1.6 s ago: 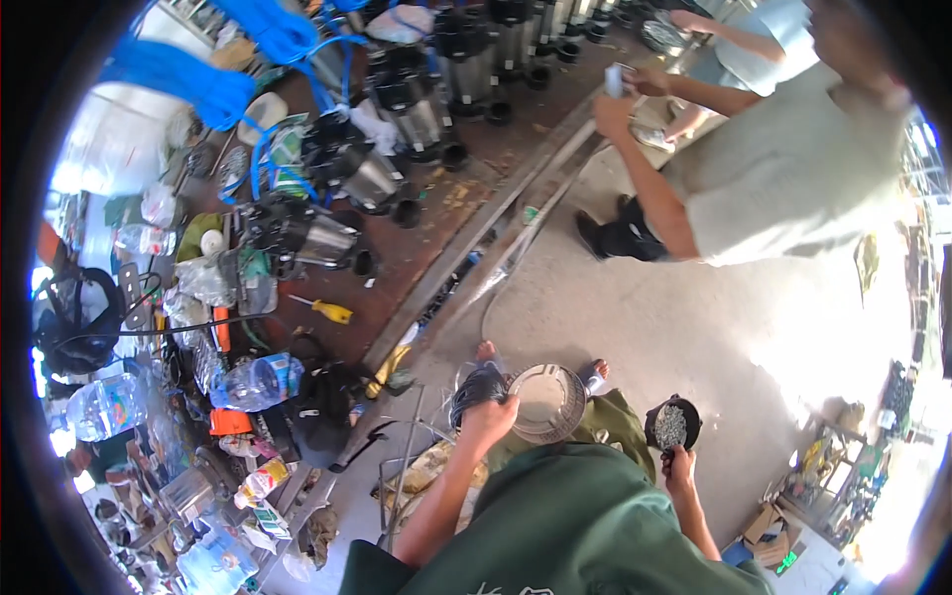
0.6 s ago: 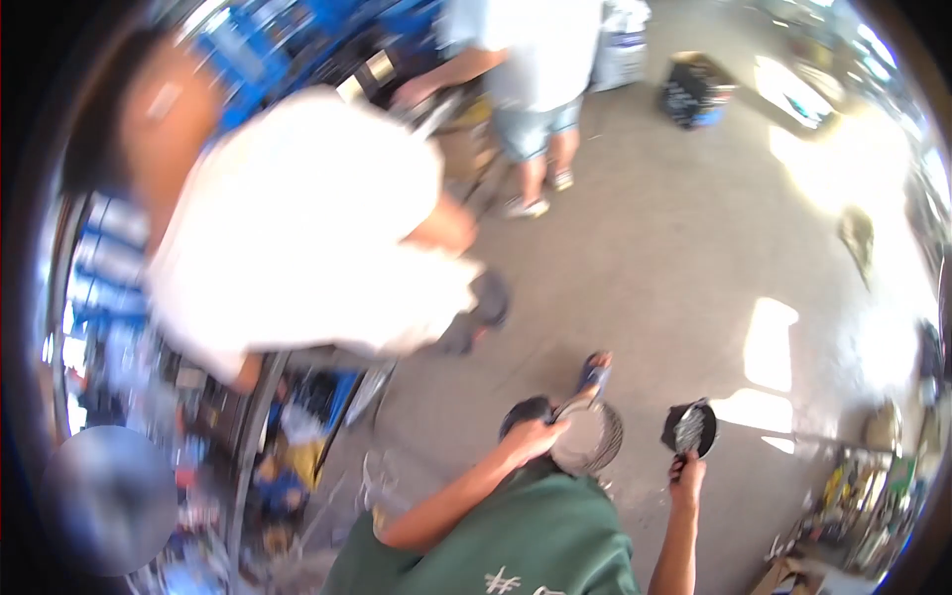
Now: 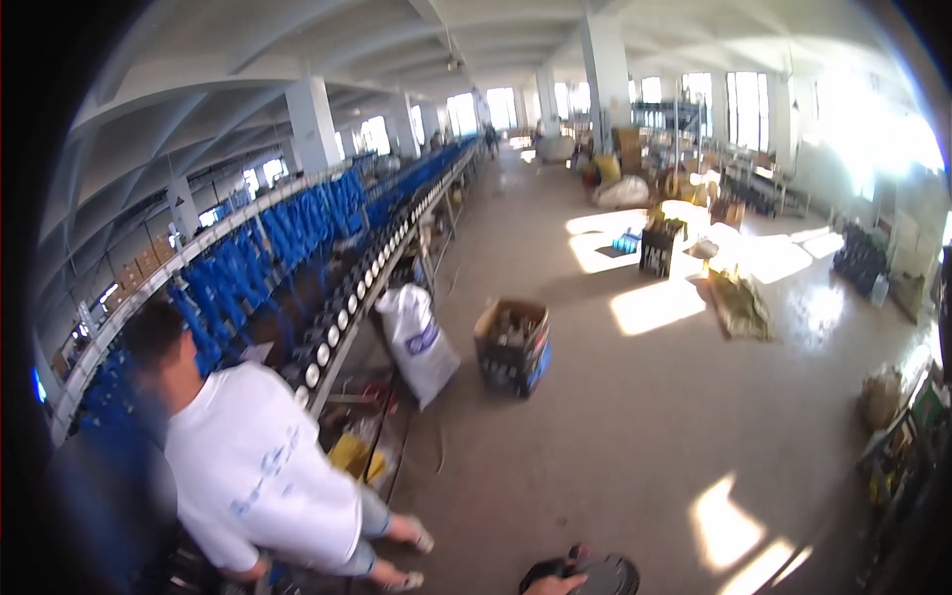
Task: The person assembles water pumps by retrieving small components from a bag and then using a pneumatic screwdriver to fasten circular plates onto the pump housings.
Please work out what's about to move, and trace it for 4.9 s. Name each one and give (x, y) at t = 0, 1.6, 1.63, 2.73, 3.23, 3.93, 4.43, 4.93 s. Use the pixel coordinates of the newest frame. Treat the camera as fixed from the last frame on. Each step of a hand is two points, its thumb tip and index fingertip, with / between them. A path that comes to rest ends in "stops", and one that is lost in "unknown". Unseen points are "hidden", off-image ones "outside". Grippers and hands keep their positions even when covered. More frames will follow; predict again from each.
black plastic dish of screws: hidden (628, 339) (626, 332) (510, 243) (444, 210) (400, 227) stops
round perforated metal bowl: (607, 577) (552, 272) (551, 271) (474, 236) (442, 227) stops
bunch of black rubber rings: (547, 576) (532, 276) (531, 275) (463, 236) (439, 227) (445, 220) stops
left hand: (585, 579)/(573, 587) (543, 271)/(544, 279) (542, 269)/(543, 277) (469, 235)/(468, 238) (440, 225)/(440, 229) stops
right hand: outside (618, 334)/(618, 338) (615, 327)/(615, 331) (515, 242)/(518, 244) (449, 211)/(450, 212) (402, 229)/(403, 231) stops

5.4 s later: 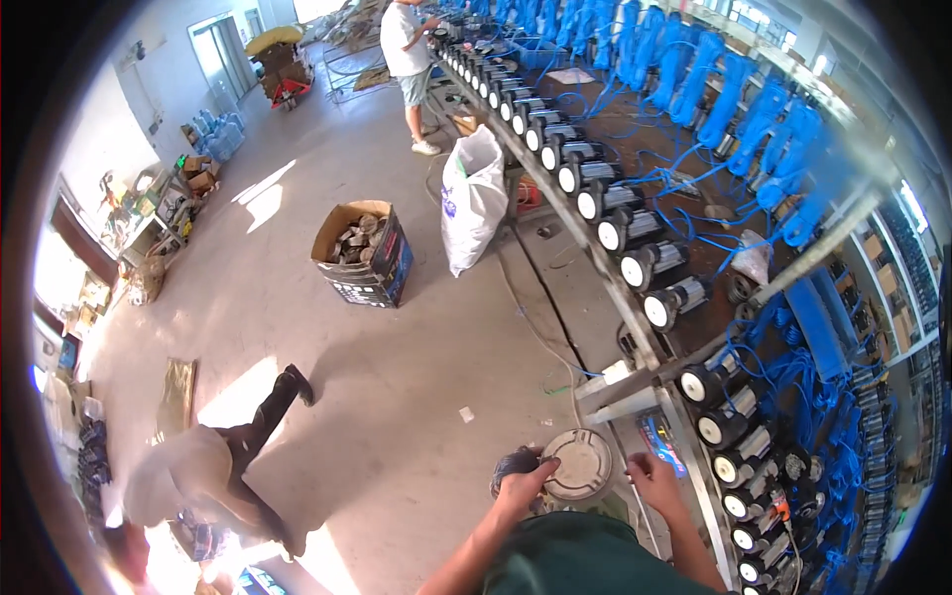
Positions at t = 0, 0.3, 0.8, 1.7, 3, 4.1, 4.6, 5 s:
round perforated metal bowl: (576, 464) (467, 402) (316, 290) (365, 137) (322, 97) (344, 60) (366, 44) (379, 36)
bunch of black rubber rings: (515, 469) (415, 422) (288, 309) hidden (311, 99) (335, 60) (356, 44) (368, 36)
left hand: (558, 462)/(555, 455) (442, 409)/(446, 414) (302, 297)/(305, 300) (355, 132)/(356, 142) (316, 95)/(318, 99) (339, 59)/(339, 60) (362, 44)/(362, 45) (375, 35)/(375, 37)
right hand: (633, 468)/(636, 463) (549, 386)/(555, 380) (405, 240)/(410, 237) (441, 163)/(447, 166) (393, 117)/(395, 121) (401, 61)/(403, 63) (459, 44)/(462, 44) (456, 50)/(457, 51)

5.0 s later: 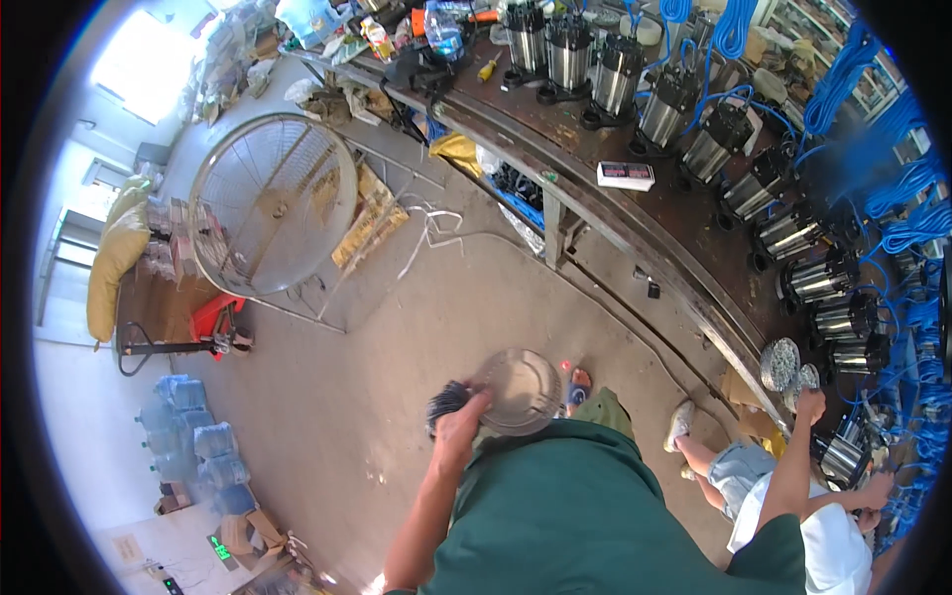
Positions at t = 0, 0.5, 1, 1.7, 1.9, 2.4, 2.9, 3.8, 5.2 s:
round perforated metal bowl: (516, 391) (550, 379) (593, 371) (587, 381) (576, 380) (518, 409) (401, 413) (203, 394) (240, 139)
bunch of black rubber rings: (449, 406) (486, 384) (543, 357) (531, 366) (519, 366) (454, 415) (358, 423) hidden (233, 143)
left hand: (487, 392)/(482, 381) (525, 378)/(520, 376) (575, 363)/(580, 356) (569, 369)/(568, 367) (551, 369)/(545, 369) (493, 404)/(493, 402) (378, 415)/(382, 408) (199, 402)/(203, 402) (238, 138)/(241, 140)
right hand: (808, 386)/(811, 393) (777, 410)/(771, 408) (784, 462)/(780, 461) (747, 445)/(744, 442) (698, 306)/(675, 334) (618, 362)/(614, 369) (574, 422)/(577, 422) (226, 355)/(233, 355) (243, 133)/(249, 136)

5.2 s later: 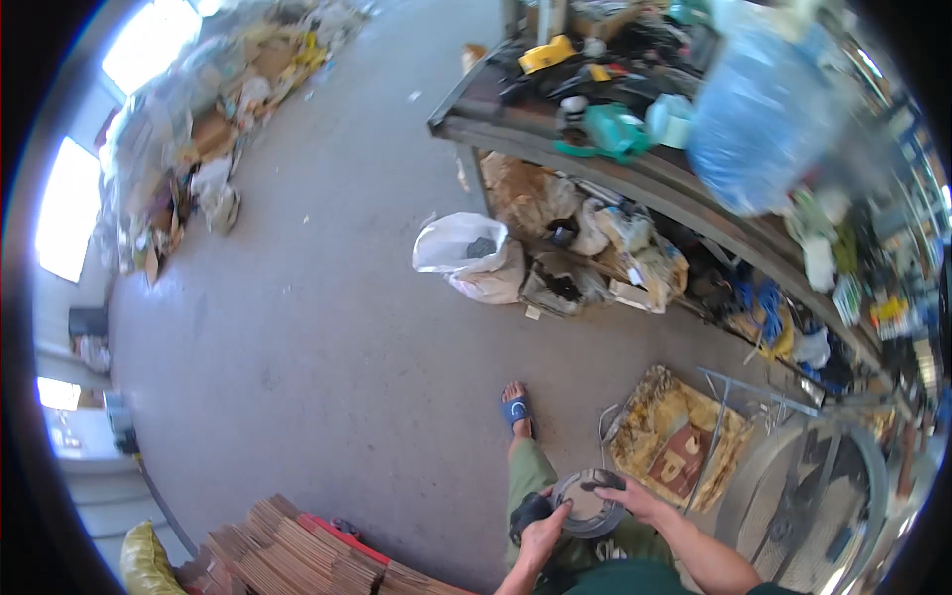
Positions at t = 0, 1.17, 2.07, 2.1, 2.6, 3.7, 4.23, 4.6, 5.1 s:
round perforated metal bowl: (589, 503) (677, 311) (650, 298) (651, 299) (656, 305) hidden hidden hidden hidden
bunch of black rubber rings: (530, 516) (617, 322) hidden hidden hidden hidden (607, 259) (609, 270) (617, 272)
left hand: (566, 503)/(555, 493) (624, 304)/(634, 309) (601, 235)/(610, 236) (604, 236)/(614, 238) (607, 245)/(621, 246) (611, 247)/(621, 246) (619, 254)/(627, 254) (625, 266)/(623, 266) (633, 268)/(630, 272)
right hand: (594, 487)/(588, 475) (682, 305)/(688, 306) (647, 287)/(647, 279) (650, 288)/(650, 281) (656, 294)/(657, 290) (645, 224)/(646, 220) (634, 230)/(635, 229) stops

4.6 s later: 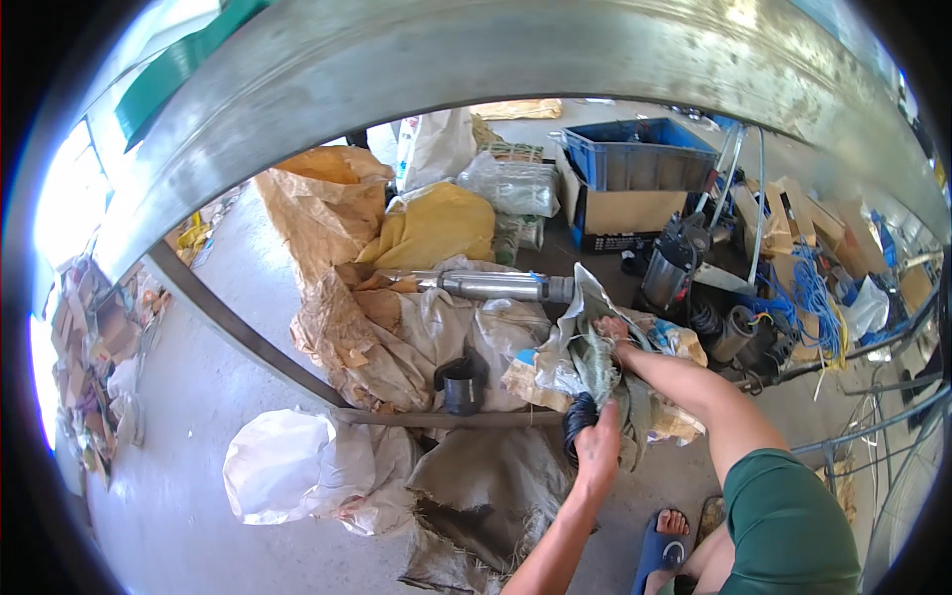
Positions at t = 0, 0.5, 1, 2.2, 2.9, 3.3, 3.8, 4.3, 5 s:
bunch of black rubber rings: (580, 422) (598, 417) (586, 393) hidden hidden hidden hidden hidden hidden
frayed grey-green woven sack: (598, 357) (606, 339) (614, 329) (728, 387) hidden hidden hidden hidden hidden
left hand: (611, 401)/(605, 399) (628, 396)/(623, 403) (607, 369)/(606, 397) unknown
right hand: (591, 331)/(598, 331) (600, 329)/(603, 328) (610, 314)/(604, 318) (794, 558)/(771, 549) unknown

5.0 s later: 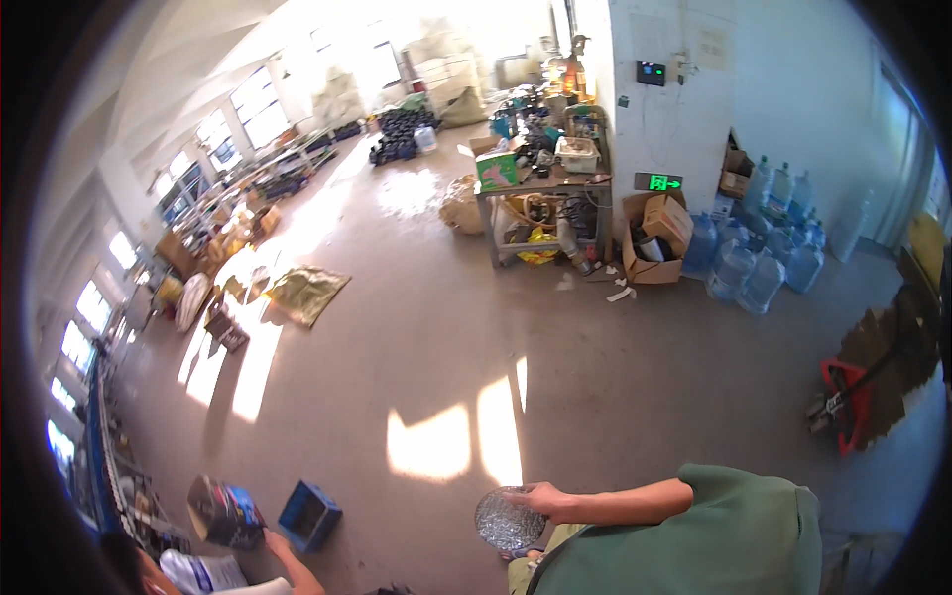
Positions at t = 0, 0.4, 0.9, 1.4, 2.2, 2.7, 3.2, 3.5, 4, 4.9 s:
round perforated metal bowl: (510, 518) (433, 440) (336, 365) (258, 391) (163, 394) (137, 411) (120, 436) (114, 454) (102, 474) (114, 510)
bunch of black rubber rings: hidden (393, 532) (346, 541) (200, 415) (155, 384) (136, 410) (120, 436) (114, 454) (100, 473) (113, 510)
left hand: (487, 576)/(486, 579) (395, 531)/(393, 532) (350, 542)/(349, 546) (206, 413)/(203, 414) (157, 384)/(154, 383) (134, 411)/(136, 415) (119, 437)/(121, 442) (113, 455)/(115, 460) (100, 473)/(102, 478) (106, 494)/(107, 495)
right hand: (506, 496)/(510, 504) (439, 416)/(439, 424) (328, 347)/(334, 359) (250, 376)/(259, 387) (163, 388)/(164, 391) (137, 409)/(139, 412) (116, 430)/(120, 437) (112, 449)/(116, 453) (101, 469)/(103, 472) (112, 504)/(111, 505)

